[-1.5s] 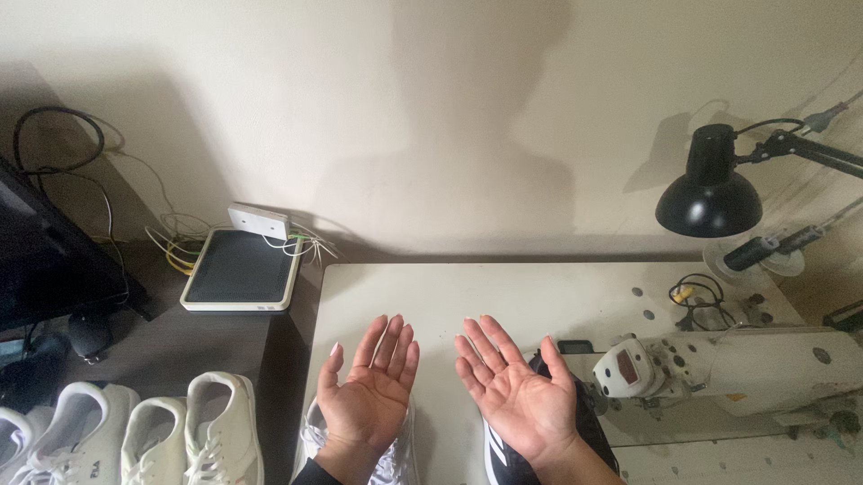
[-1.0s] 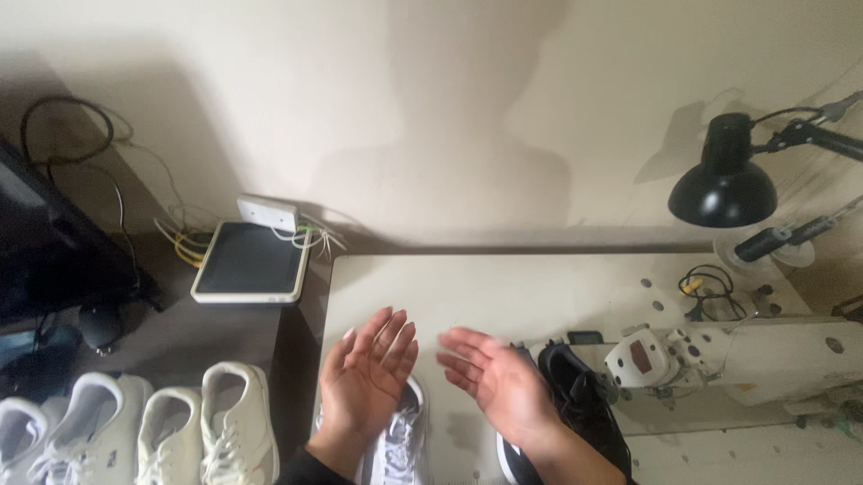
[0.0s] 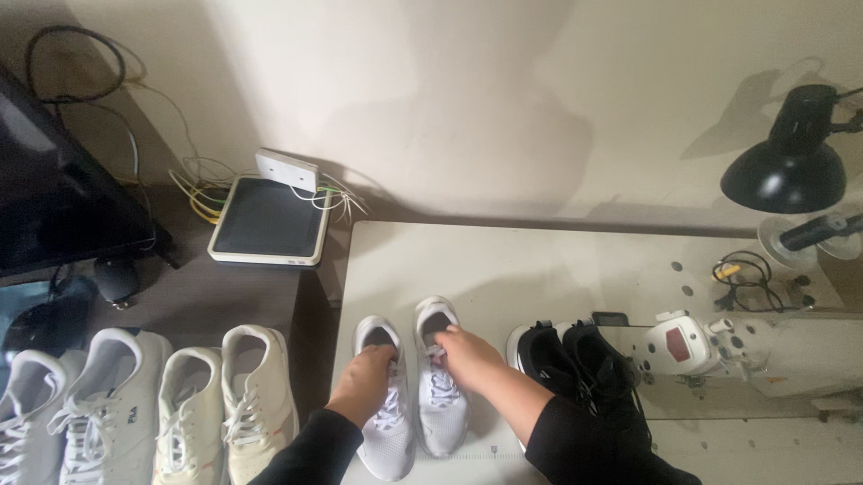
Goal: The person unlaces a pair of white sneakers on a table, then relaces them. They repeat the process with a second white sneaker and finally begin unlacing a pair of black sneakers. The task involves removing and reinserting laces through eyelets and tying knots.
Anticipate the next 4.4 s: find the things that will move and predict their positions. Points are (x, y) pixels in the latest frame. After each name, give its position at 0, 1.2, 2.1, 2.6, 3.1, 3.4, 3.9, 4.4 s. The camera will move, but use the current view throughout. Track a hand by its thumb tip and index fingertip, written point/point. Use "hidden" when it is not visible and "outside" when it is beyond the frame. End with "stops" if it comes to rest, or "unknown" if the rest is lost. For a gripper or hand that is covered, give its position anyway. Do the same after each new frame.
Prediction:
white shoelace: (440, 377) (447, 335) (448, 339) (445, 341) (438, 342) (441, 340) (453, 321) (441, 346)
left hand: (383, 364)/(393, 356) (446, 331)/(444, 326) (443, 339)/(440, 334) (438, 335)/(439, 328) (441, 339)/(440, 334) (438, 334)/(443, 334) (427, 328)/(433, 328) (415, 346)/(415, 314)
right hand: (438, 360)/(440, 346) (464, 329)/(456, 321) (459, 318)/(460, 331) (477, 369)/(492, 383) (451, 339)/(446, 334) (452, 333)/(449, 334) (511, 281)/(500, 290) (472, 360)/(466, 342)

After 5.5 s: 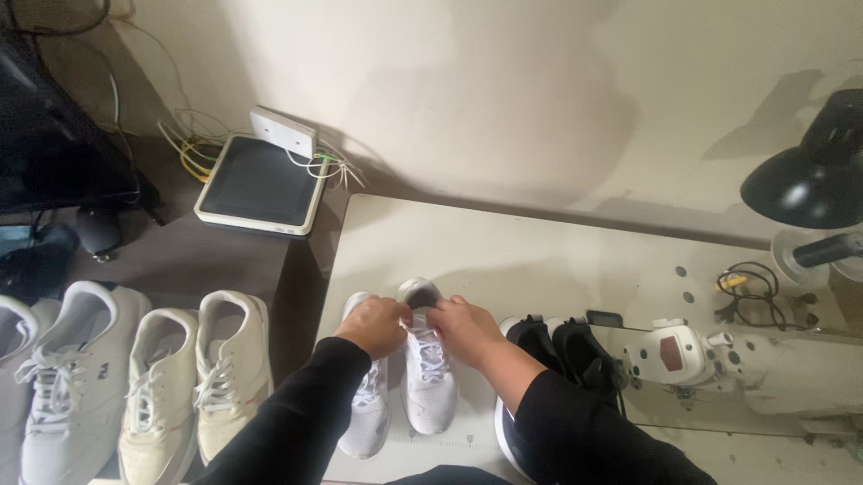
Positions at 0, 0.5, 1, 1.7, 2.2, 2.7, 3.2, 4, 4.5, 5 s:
white mesh sneaker: (427, 357) (427, 360) (431, 348) (454, 363) (439, 375) (456, 361) (453, 359) (453, 353) (455, 353) (449, 346)
white shoelace: (426, 342) (429, 341) (436, 329) (476, 331) (457, 343) (462, 349) (459, 341) (458, 342) (464, 346) (459, 339)
left hand: (399, 327)/(406, 325) (417, 330)/(413, 327) (412, 322)/(411, 317) (456, 363)/(452, 362) (469, 384)/(465, 379) (432, 373)/(427, 376) (430, 364)/(426, 362) (432, 354)/(424, 355) (445, 360)/(454, 357) (457, 363)/(461, 359)
right hand: (437, 329)/(433, 326) (440, 337)/(445, 341) (447, 315)/(474, 329) (477, 306)/(486, 305) (475, 357)/(463, 339) (475, 374)/(476, 378) (441, 370)/(447, 358) (462, 376)/(465, 380) (461, 381)/(480, 346) (466, 370)/(485, 351)

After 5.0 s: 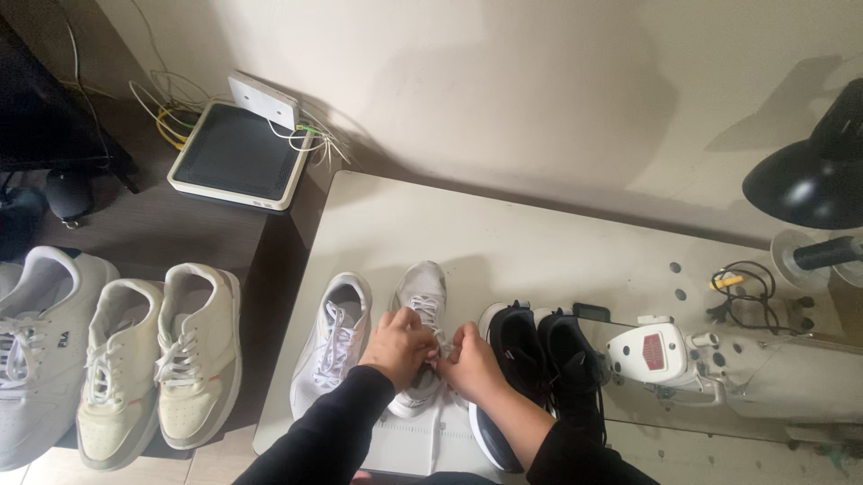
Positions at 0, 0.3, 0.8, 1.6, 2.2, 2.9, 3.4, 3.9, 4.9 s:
white mesh sneaker: (419, 337) (417, 338) (410, 339) (405, 345) (401, 345) (411, 346) (412, 364) (416, 364) (413, 357)
white shoelace: (430, 330) (422, 327) (409, 335) (409, 326) (394, 347) (414, 319) (435, 336) (413, 343) (426, 342)
left hand: (427, 355)/(431, 351) (401, 306)/(408, 318) (364, 392)/(373, 368) (420, 371)/(421, 361) (377, 375)/(361, 412) (383, 370)/(377, 365) (380, 373)/(380, 372) (393, 366)/(392, 364) (424, 427)/(423, 382)
right hand: (435, 362)/(456, 344) (443, 362)/(458, 343) (440, 361)/(447, 343) (439, 360)/(442, 351) (434, 359)/(442, 348) (432, 316)/(437, 326) (480, 281)/(483, 297) (421, 340)/(415, 334) (420, 341)/(425, 345)

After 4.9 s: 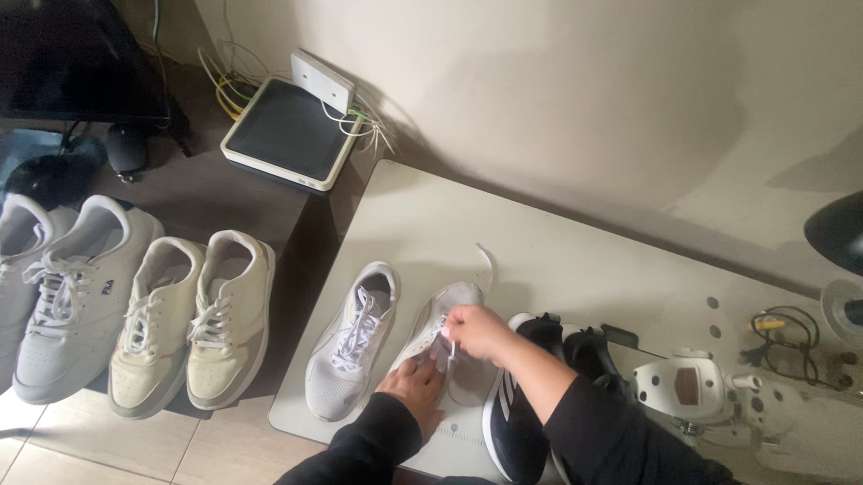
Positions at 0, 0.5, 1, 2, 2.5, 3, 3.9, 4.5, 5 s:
white shoelace: (448, 334) (463, 307) (465, 327) (454, 343) (450, 329) (435, 327) stops
left hand: (436, 418)/(440, 374) (426, 388)/(433, 364) (447, 384)/(435, 370) (450, 364)/(440, 366) (447, 392)/(444, 352) (449, 399)/(447, 353) (436, 398)/(437, 374) (431, 395)/(438, 373) (432, 390)/(438, 367)
right hand: (443, 333)/(447, 338) (494, 260)/(500, 259) (488, 303)/(486, 284) (486, 383)/(487, 384) (456, 289)/(460, 302) (442, 326)/(445, 316) (449, 335)/(449, 338) (448, 343)/(457, 339) (444, 339)/(453, 325)

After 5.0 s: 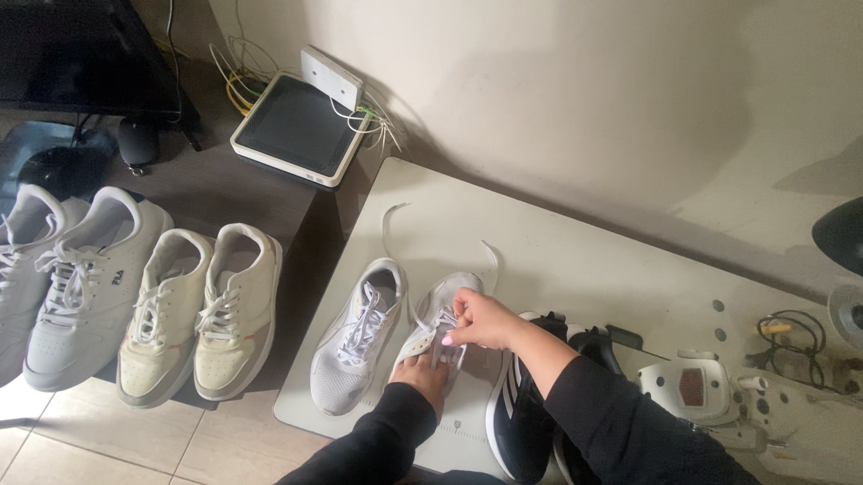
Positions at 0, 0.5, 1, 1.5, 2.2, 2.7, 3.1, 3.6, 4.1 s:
white shoelace: (444, 327) (445, 332) (459, 319) (476, 321) (444, 310) (434, 321) (445, 317) (451, 330) (457, 341)
left hand: (436, 388)/(442, 365) (437, 392)/(447, 371) (435, 388)/(446, 360) (453, 389)/(447, 365) (419, 320)/(410, 325) (415, 322)/(402, 329) (413, 324)/(402, 330) (432, 385)/(433, 363) (432, 415)/(439, 368)
right hand: (450, 337)/(459, 323) (455, 348)/(457, 351) (496, 304)/(482, 316) (539, 291)/(529, 295) (426, 318)/(432, 305) (439, 333)/(441, 334) (445, 319)/(442, 325) (465, 346)/(471, 333) (481, 358)/(481, 361)

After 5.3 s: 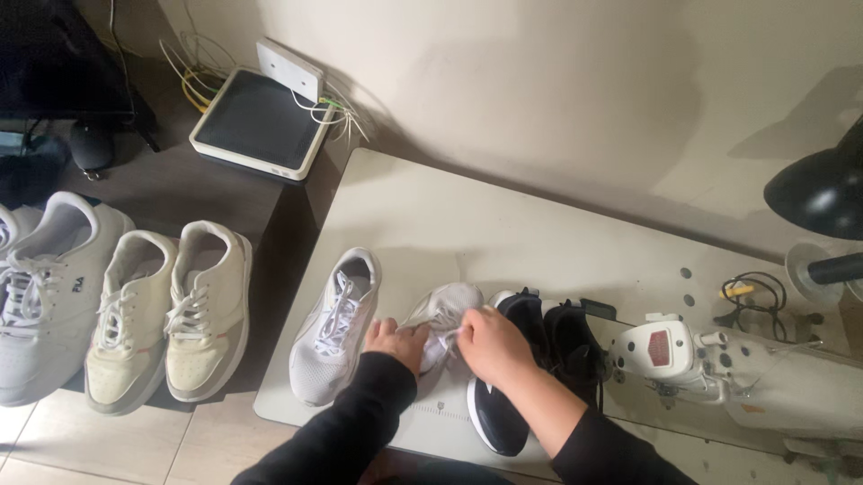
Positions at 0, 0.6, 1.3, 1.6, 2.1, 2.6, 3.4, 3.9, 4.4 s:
white shoelace: (446, 325) (443, 304) (441, 303) (437, 300) (436, 301) (442, 304) (443, 308) (449, 316) (451, 313)
left hand: (415, 354)/(425, 330) (416, 351)/(424, 326) (416, 327)/(417, 302) (411, 321)/(401, 312) (417, 327)/(418, 316) (411, 346)/(409, 339) (424, 352)/(422, 327) (424, 352)/(430, 338) (433, 357)/(429, 341)
right hand: (460, 331)/(466, 331) (456, 338)/(454, 317) (450, 327)/(451, 326) (450, 325)/(452, 324) (450, 325)/(449, 324) (454, 319)/(452, 320) (452, 329)/(455, 333) (448, 328)/(451, 335) (451, 329)/(457, 330)

